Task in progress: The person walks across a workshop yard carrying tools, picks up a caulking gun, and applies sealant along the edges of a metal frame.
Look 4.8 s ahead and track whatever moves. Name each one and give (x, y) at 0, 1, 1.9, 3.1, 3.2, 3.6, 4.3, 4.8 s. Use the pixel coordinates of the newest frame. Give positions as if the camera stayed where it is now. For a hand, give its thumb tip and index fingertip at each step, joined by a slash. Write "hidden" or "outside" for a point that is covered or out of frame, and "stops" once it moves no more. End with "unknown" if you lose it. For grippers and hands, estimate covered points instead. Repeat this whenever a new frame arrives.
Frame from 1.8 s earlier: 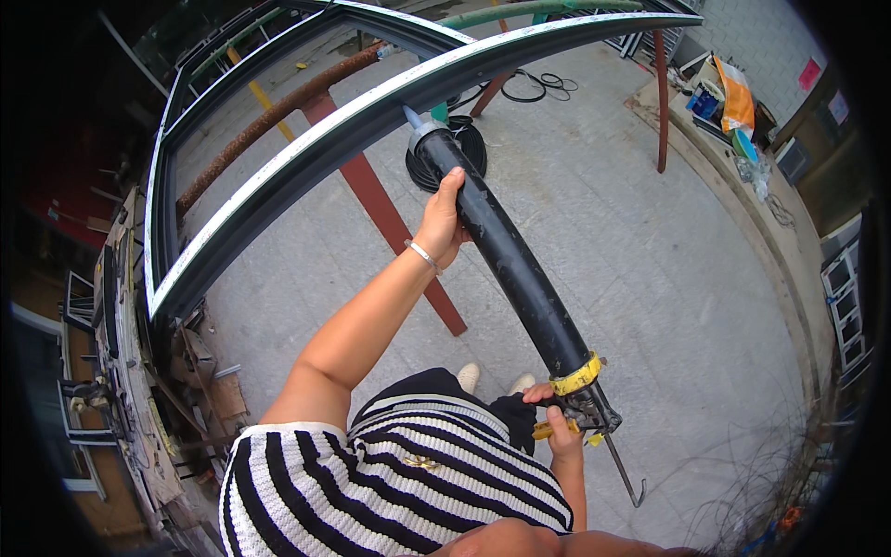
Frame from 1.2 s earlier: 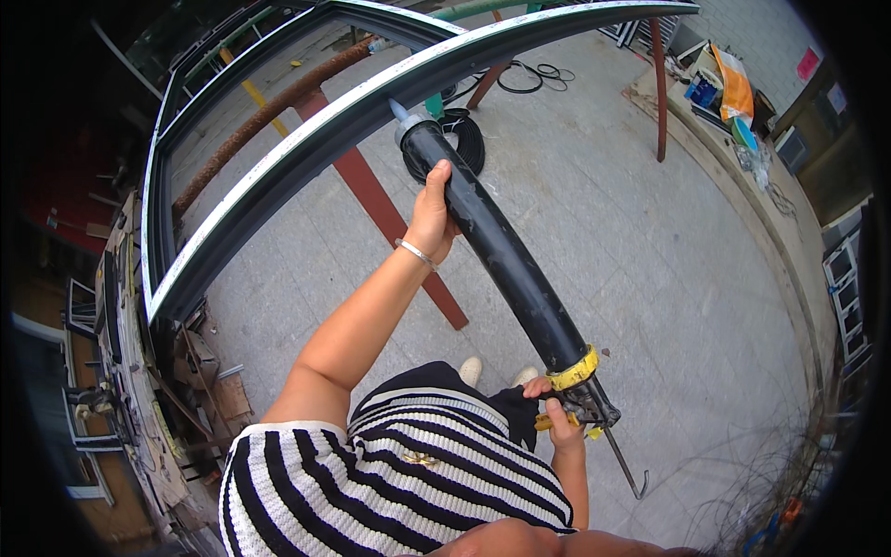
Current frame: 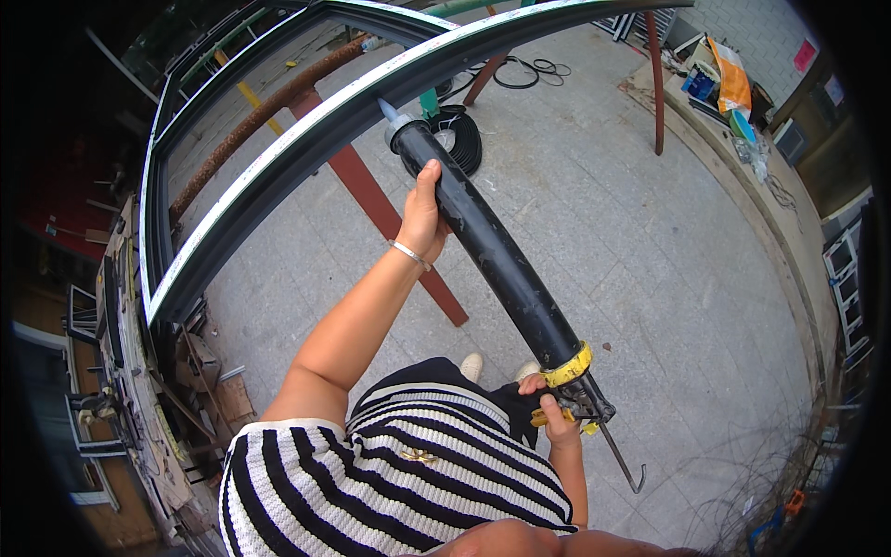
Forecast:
black caulking gun with yellow handle: (508, 276) (552, 255) (584, 210) (595, 202) (594, 202) (590, 195) (585, 198) (581, 191)
left hand: (430, 156)/(456, 178) (491, 136)/(506, 163) (509, 108)/(523, 132) (513, 99)/(527, 126) (515, 97)/(529, 125) (528, 85)/(532, 115) (524, 90)/(525, 117) (521, 88)/(533, 112)
right hand: (541, 398)/(533, 387) (565, 381)/(561, 368) (619, 331)/(610, 323) (638, 324)/(627, 315) (636, 325)/(625, 315) (617, 318)/(605, 307) (611, 317)/(599, 307) (605, 316)/(597, 309)

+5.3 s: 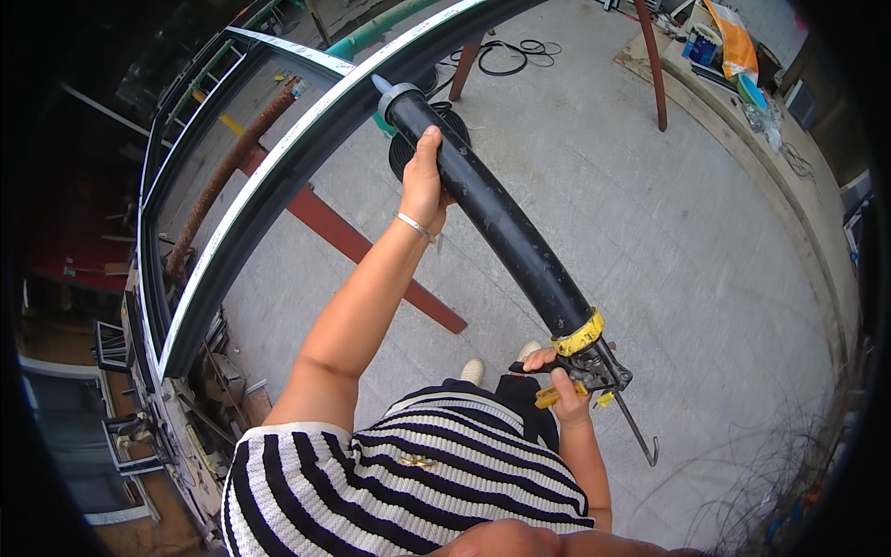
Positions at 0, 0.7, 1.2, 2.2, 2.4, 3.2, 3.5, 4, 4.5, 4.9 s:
black caulking gun with yellow handle: (512, 241) (574, 225) (685, 257) (642, 209) (649, 210) (698, 190) (717, 189) (742, 104) (741, 57) (728, 27)
left hand: (430, 124)/(454, 147) (488, 146)/(508, 166) (320, 77)/(311, 91) (339, 102)/(344, 136) (329, 107)/(340, 132) (292, 101)/(265, 105) (543, 19)/(535, 16) (710, 58)/(712, 75) (721, 19)/(717, 28) outside/(698, 2)
right hand: (554, 372)/(547, 361) (669, 365)/(652, 378) (733, 317)/(703, 326) (690, 239)/(660, 251) (685, 234)/(657, 250) (700, 216)/(701, 222) (718, 224)/(722, 226) (769, 173)/(768, 169) (765, 106)/(759, 105) (756, 64)/(750, 60)

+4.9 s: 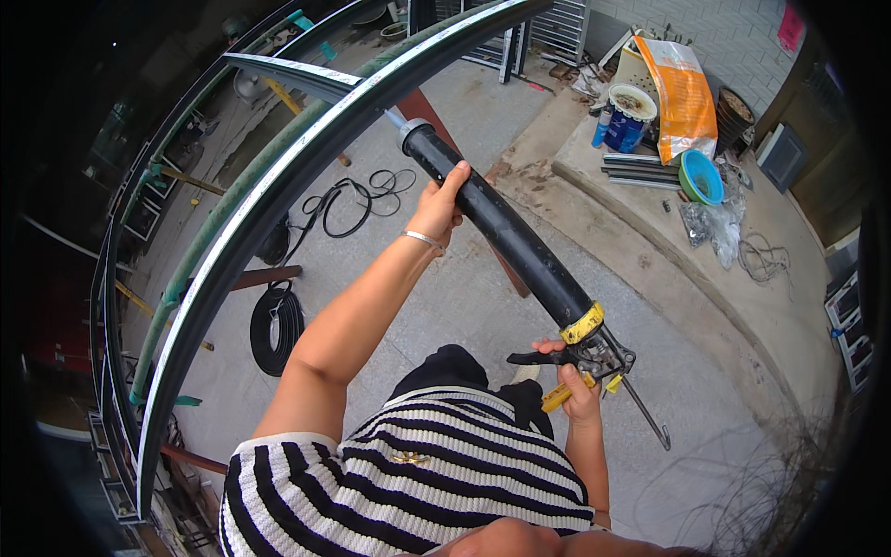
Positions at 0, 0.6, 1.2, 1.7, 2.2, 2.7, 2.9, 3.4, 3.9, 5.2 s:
black caulking gun with yellow handle: (523, 251) (495, 212) (488, 211) (487, 213) (485, 213) (480, 220) (481, 220) (481, 221) (477, 224) (492, 214)
left hand: (464, 162)/(467, 178) (446, 137)/(444, 156) (441, 135)/(440, 153) (444, 136)/(444, 152) (439, 138)/(440, 155) (438, 145)/(436, 163) (441, 146)/(439, 162) (448, 147)/(439, 165) (437, 150)/(433, 170) (442, 146)/(445, 163)
right hand: (564, 366)/(557, 345) (545, 323)/(535, 308) (538, 324)/(528, 313) (537, 324)/(528, 315) (533, 327)/(523, 319) (529, 333)/(519, 325) (531, 333)/(519, 326) (531, 333)/(517, 327) (530, 334)/(517, 327) (547, 328)/(539, 321)

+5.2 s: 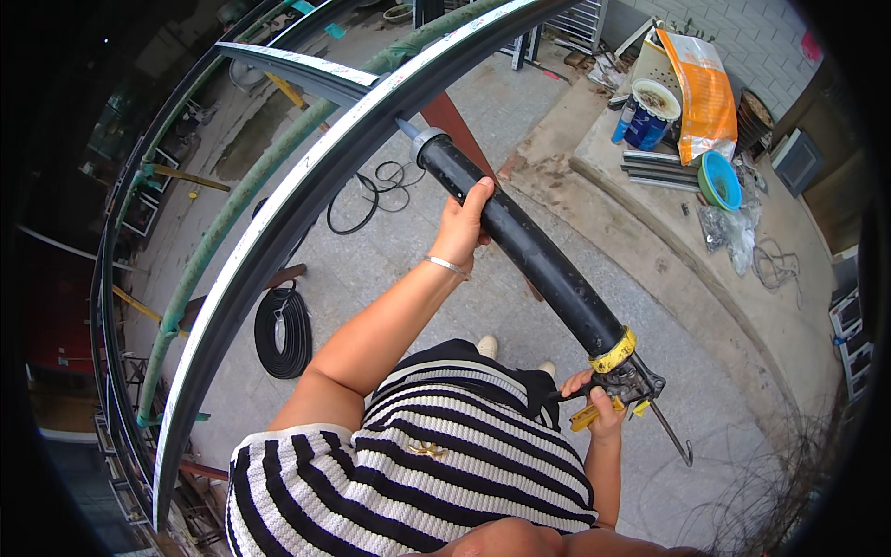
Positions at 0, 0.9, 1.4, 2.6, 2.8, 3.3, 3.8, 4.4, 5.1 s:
black caulking gun with yellow handle: (546, 267) (558, 252) (616, 178) (597, 226) (632, 189) (708, 122) (676, 66) stops
left hand: (488, 178)/(488, 194) (480, 159)/(495, 183) (485, 107)/(505, 140) (490, 148)/(505, 165) (549, 115)/(551, 134) (671, 65)/(663, 79) (640, 23)/(637, 37) (633, 23)/(633, 37) (632, 16)/(635, 35)
right hand: (594, 392)/(585, 380) (620, 394)/(612, 381) (730, 316)/(709, 312) (665, 313)/(653, 299) (695, 269)/(682, 261) (748, 207)/(737, 198) (720, 130)/(708, 127) stops

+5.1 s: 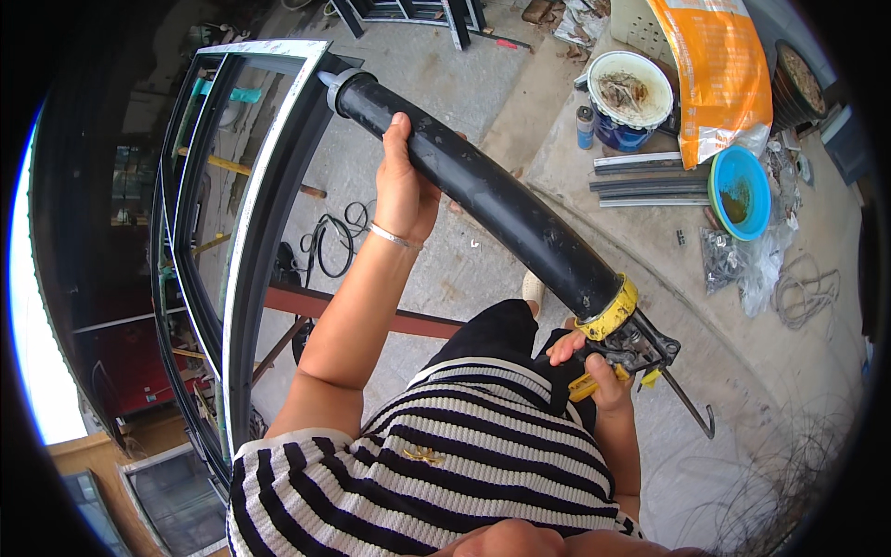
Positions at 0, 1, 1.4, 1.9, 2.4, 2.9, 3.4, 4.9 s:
black caulking gun with yellow handle: (510, 206) (512, 209) (513, 213) (517, 214) (513, 204) (509, 194) (506, 178) (478, 145)
left hand: (394, 114)/(441, 130) (403, 114)/(433, 128) (404, 121)/(437, 137) (418, 126)/(450, 144) (415, 119)/(447, 138) (411, 108)/(444, 128) (412, 94)/(442, 113) (379, 73)/(417, 90)
right hand: (591, 359)/(578, 344) (594, 355)/(578, 343) (594, 358)/(577, 342) (594, 357)/(578, 344) (591, 351)/(576, 338) (590, 340)/(574, 328) (586, 327)/(571, 318) (577, 296)/(559, 286)

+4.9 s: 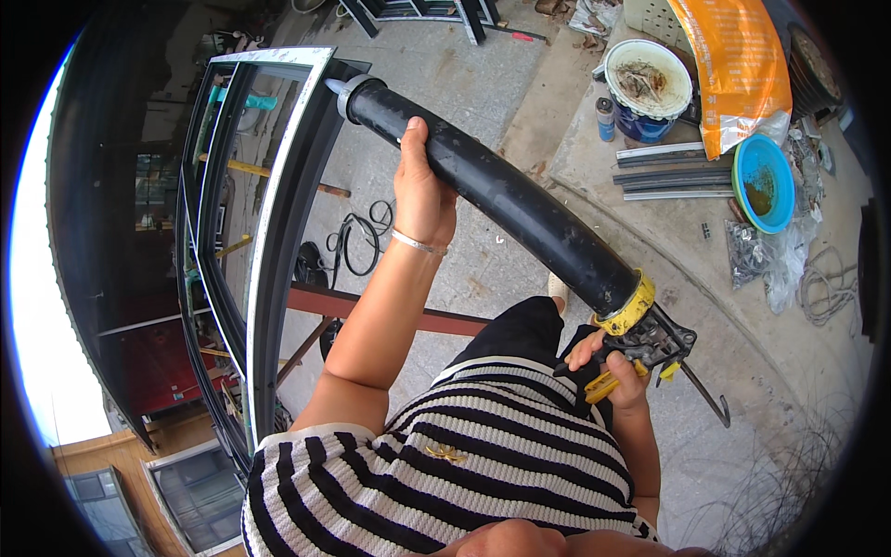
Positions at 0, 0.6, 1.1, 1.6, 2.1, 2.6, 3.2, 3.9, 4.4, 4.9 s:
black caulking gun with yellow handle: (521, 206) (512, 189) (566, 195) (686, 134) (660, 85) (541, 310) (217, 477) (240, 502) (356, 419) (384, 407)
left hand: (408, 121)/(450, 134) (394, 106)/(440, 119) (454, 110)/(482, 126) (615, 45)/(617, 70) outside (254, 280)/(305, 189) (217, 525)/(217, 485) outside/(259, 542) (441, 531)/(404, 480) (443, 535)/(413, 490)
right hand: (613, 358)/(596, 345) (607, 340)/(591, 332) (662, 330)/(636, 320) (767, 338)/(743, 322) (784, 283)/(755, 268) (782, 399)/(746, 375) (311, 493)/(335, 413) (120, 288)/(160, 279) (234, 222)/(234, 280) (294, 217)/(291, 259)

